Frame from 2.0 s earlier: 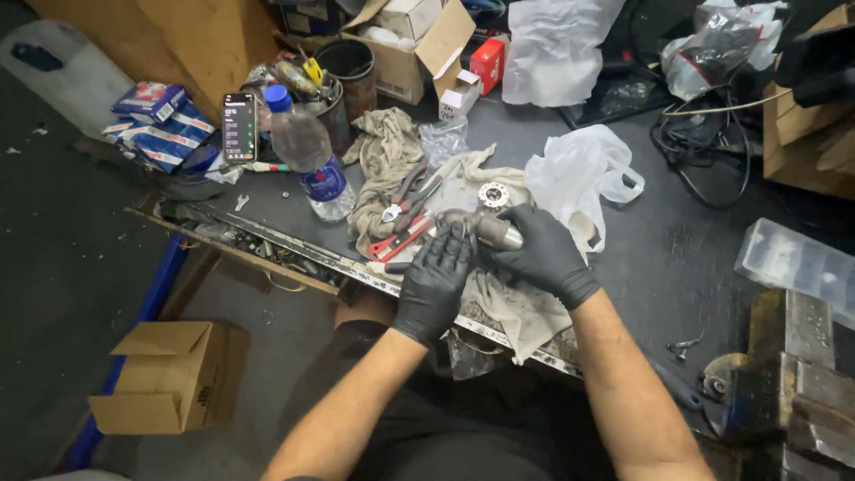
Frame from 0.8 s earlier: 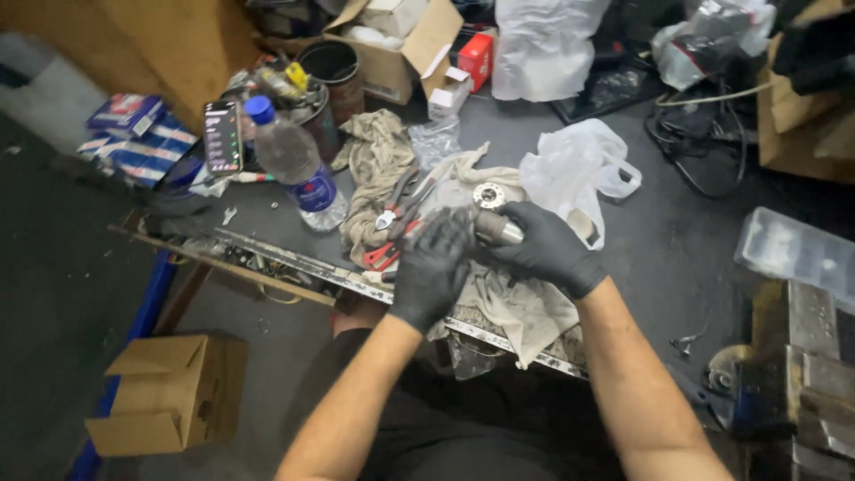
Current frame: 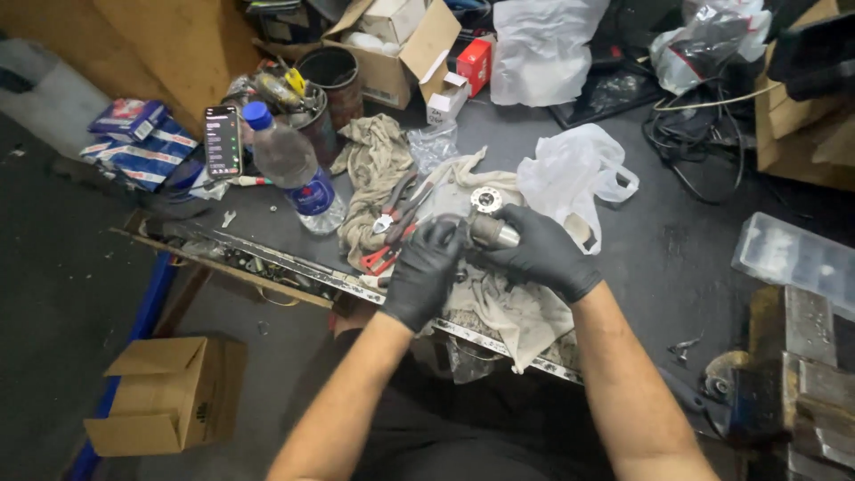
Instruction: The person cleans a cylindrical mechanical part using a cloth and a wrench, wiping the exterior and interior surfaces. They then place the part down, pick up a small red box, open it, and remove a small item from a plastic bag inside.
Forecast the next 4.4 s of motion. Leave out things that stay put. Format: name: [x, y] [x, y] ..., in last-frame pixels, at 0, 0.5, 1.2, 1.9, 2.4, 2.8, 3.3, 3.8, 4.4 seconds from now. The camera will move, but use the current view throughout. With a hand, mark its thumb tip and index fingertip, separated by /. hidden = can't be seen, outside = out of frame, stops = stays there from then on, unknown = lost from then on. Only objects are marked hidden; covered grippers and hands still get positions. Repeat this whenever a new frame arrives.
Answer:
metal starter motor: [481, 231] [486, 231] [489, 234] [480, 233] [485, 241] [481, 245] [480, 263] stops
stained off-white wiping rag: [427, 330] [428, 323] [427, 317] [456, 295] [451, 287] [429, 269] [434, 281] stops
left hand: [450, 257]/[465, 224] [456, 249]/[469, 222] [464, 239]/[473, 222] [446, 284]/[469, 245] [473, 225]/[469, 219] [443, 213]/[440, 208] [471, 234]/[469, 210] [479, 202]/[470, 214] [475, 190]/[466, 205]
right hand: [465, 264]/[483, 223] [473, 261]/[486, 220] [475, 263]/[488, 220] [476, 272]/[488, 226] [478, 270]/[484, 224] [481, 265]/[488, 228] [480, 298]/[469, 233] stops

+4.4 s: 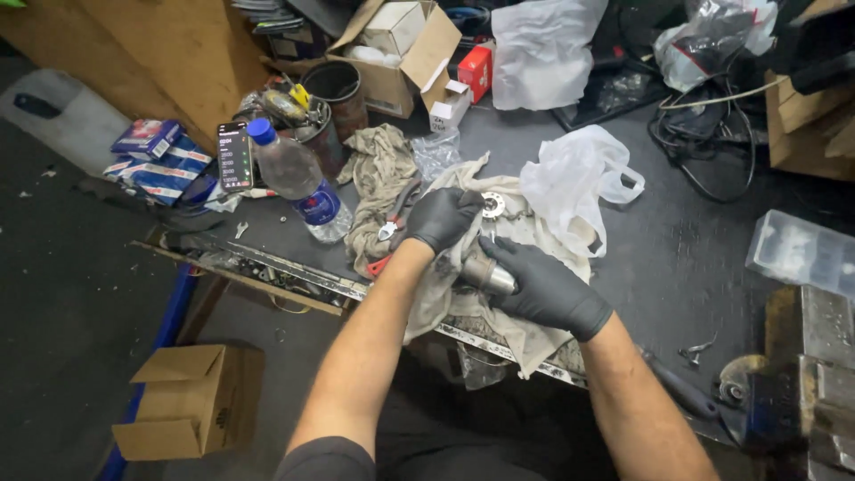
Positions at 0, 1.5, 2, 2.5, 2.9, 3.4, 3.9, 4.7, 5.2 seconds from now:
metal starter motor: [482, 273] [484, 272] [483, 272] [480, 270] [484, 263] [508, 253] [537, 258] [552, 256] [557, 260]
stained off-white wiping rag: [440, 281] [439, 285] [441, 278] [442, 297] [435, 297] [432, 299] [518, 285] [526, 277] [518, 289]
left hand: [478, 196]/[470, 212] [485, 226]/[484, 220] [472, 205]/[470, 201] [454, 233]/[451, 232] [465, 224]/[460, 217] [447, 222]/[441, 212] [530, 258]/[536, 246] [518, 247]/[533, 234] [538, 242]/[541, 241]
right hand: [490, 304]/[477, 240] [490, 303]/[477, 243] [487, 305]/[475, 242] [476, 304]/[486, 239] [484, 312]/[497, 222] [525, 307]/[532, 214] [524, 305]/[538, 235] [526, 295]/[550, 228] [530, 289]/[560, 242]

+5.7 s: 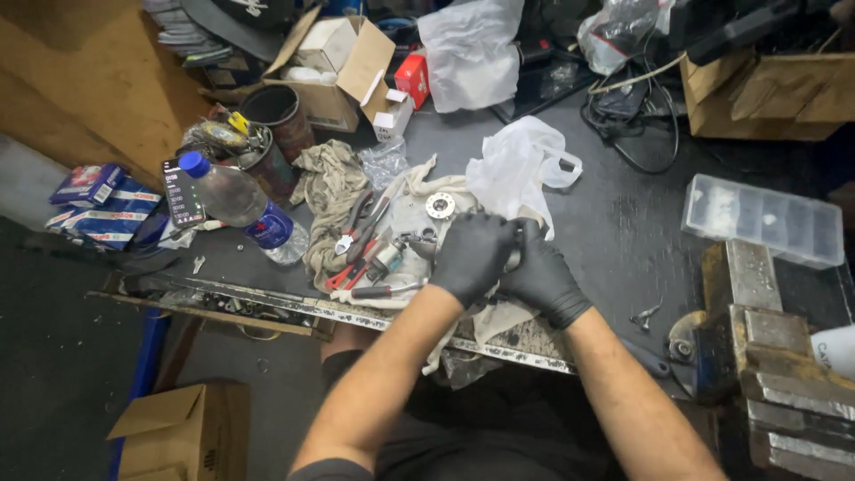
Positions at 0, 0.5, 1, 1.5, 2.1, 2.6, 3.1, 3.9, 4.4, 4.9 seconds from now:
metal starter motor: [512, 258] [474, 258] [485, 255] [497, 253] [480, 254] [504, 254] [460, 253] [446, 254] [429, 261] [419, 254]
stained off-white wiping rag: [450, 327] [428, 263] [446, 254] [401, 262] [395, 238] [404, 250] [390, 245] [375, 259] [386, 245] [347, 245]
left hand: [506, 242]/[515, 238] [445, 206]/[448, 187] [466, 238]/[469, 234] [486, 264]/[474, 243] [463, 242]/[464, 233] [487, 267]/[491, 257] [363, 224]/[363, 192] [344, 250]/[334, 239] [395, 239]/[380, 228] [322, 243]/[308, 225]
right hand: [483, 284]/[508, 231] [474, 277]/[494, 235] [474, 274]/[495, 232] [473, 275]/[494, 233] [472, 272]/[494, 230] [484, 275]/[498, 232] [471, 272]/[492, 231] [451, 286]/[466, 237] [435, 287]/[433, 239] [416, 294]/[439, 243]

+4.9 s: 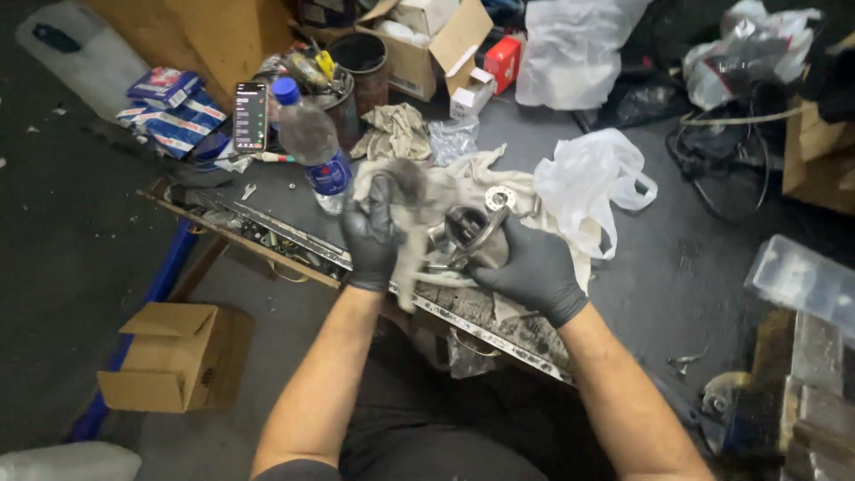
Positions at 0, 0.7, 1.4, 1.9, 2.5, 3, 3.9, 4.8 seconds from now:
metal starter motor: [476, 240] [481, 254] [478, 250] [485, 248] [528, 242] [599, 267] [730, 270] [727, 267]
stained off-white wiping rag: [405, 214] [429, 272] [453, 258] [459, 279] [440, 265] [510, 268] [535, 309] [519, 285]
left hand: [383, 205]/[373, 184] [476, 231]/[480, 216] [460, 197]/[455, 218] [481, 224]/[477, 216] [428, 207]/[414, 209] [522, 246]/[518, 219] [658, 286]/[630, 272] [560, 194]/[557, 183]
right hand: [464, 280]/[498, 235] [463, 285]/[498, 248] [457, 284]/[492, 244] [463, 280]/[495, 240] [515, 261]/[535, 227] [594, 245]/[594, 242] [725, 246]/[720, 270] [625, 191]/[641, 194]

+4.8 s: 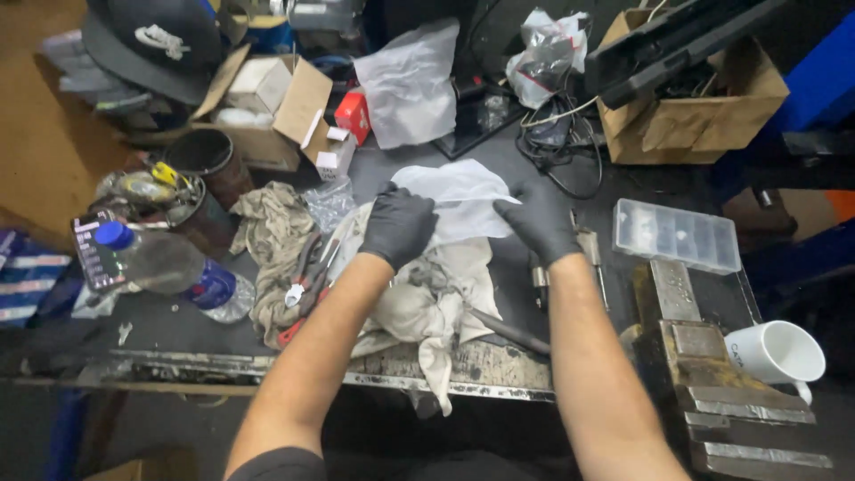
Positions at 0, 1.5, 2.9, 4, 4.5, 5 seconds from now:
white plastic carrier bag: [454, 200] [494, 228] [476, 243] [476, 234] [480, 241] [480, 241]
small clear plastic bag: [329, 203] [329, 203] [329, 203] [329, 203] [331, 200] [326, 183]
left hand: [436, 220]/[430, 211] [456, 268]/[468, 229] [410, 297]/[394, 270] [338, 196]/[338, 175] [343, 227]/[340, 222] [336, 208]/[328, 206]
right hand: [486, 202]/[501, 198] [487, 256]/[480, 239] [448, 271]/[452, 253] [496, 251]/[489, 236] [434, 293]/[423, 279] [423, 279]/[409, 280]

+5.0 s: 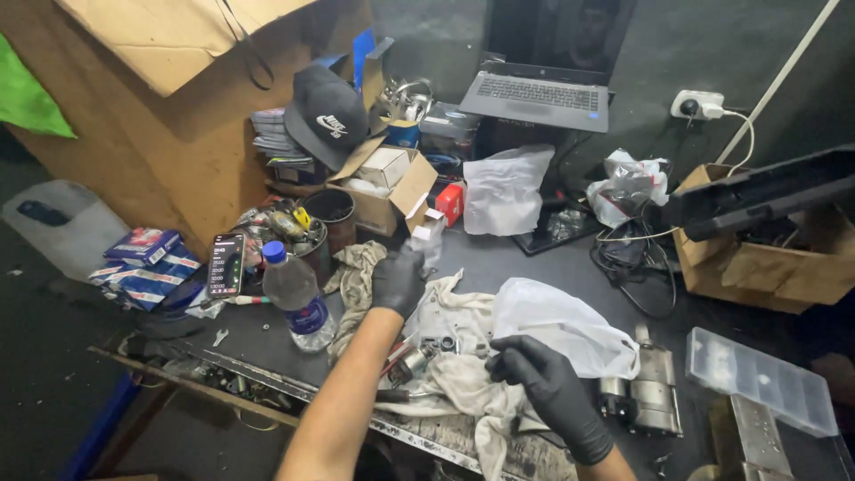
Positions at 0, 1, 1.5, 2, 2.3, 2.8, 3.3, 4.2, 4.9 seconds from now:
round metal brush holder plate: hidden [424, 352] [430, 356] [458, 359] [470, 359] [472, 359] [451, 366] [461, 391] [507, 350]
small clear plastic bag: [425, 250] [442, 371] [454, 351] [463, 366] [472, 366] [474, 358] [456, 370] [459, 392] [516, 348]
left hand: [428, 272]/[421, 269] [455, 348]/[446, 345] [454, 357]/[447, 355] [464, 335]/[470, 339] [480, 346]/[464, 341] [454, 360]/[450, 353] [459, 367]/[444, 330] [458, 373]/[458, 380] [464, 230]/[460, 228]
right hand: [508, 349]/[492, 348] [461, 361]/[452, 358] [446, 407]/[471, 315] [443, 394]/[454, 327] [445, 399]/[458, 335] [462, 363]/[457, 335] [464, 356]/[463, 345] [468, 360]/[468, 378] [532, 345]/[529, 360]

